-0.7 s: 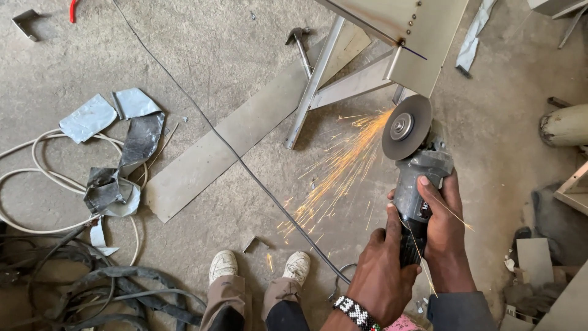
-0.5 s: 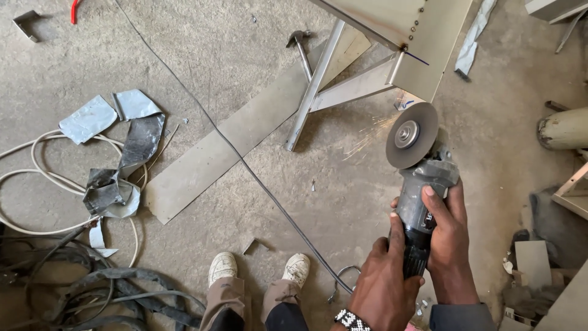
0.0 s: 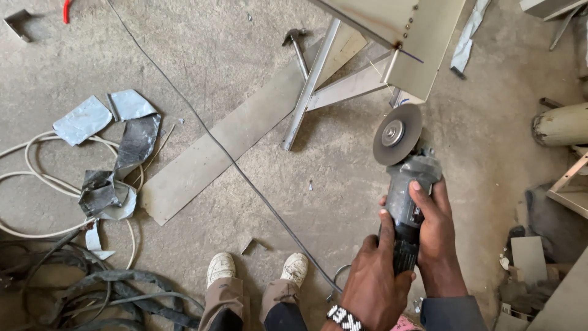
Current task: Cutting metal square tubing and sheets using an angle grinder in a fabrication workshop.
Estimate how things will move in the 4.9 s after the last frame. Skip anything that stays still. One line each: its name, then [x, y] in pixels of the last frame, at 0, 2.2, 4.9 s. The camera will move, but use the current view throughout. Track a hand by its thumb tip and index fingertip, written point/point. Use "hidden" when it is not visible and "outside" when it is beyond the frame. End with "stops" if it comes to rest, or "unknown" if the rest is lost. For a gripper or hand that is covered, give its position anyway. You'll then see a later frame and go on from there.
grey and black angle grinder: [408, 190] outside hidden
left hand: [409, 273]/[383, 209] outside unknown
right hand: [414, 186]/[414, 170] outside unknown

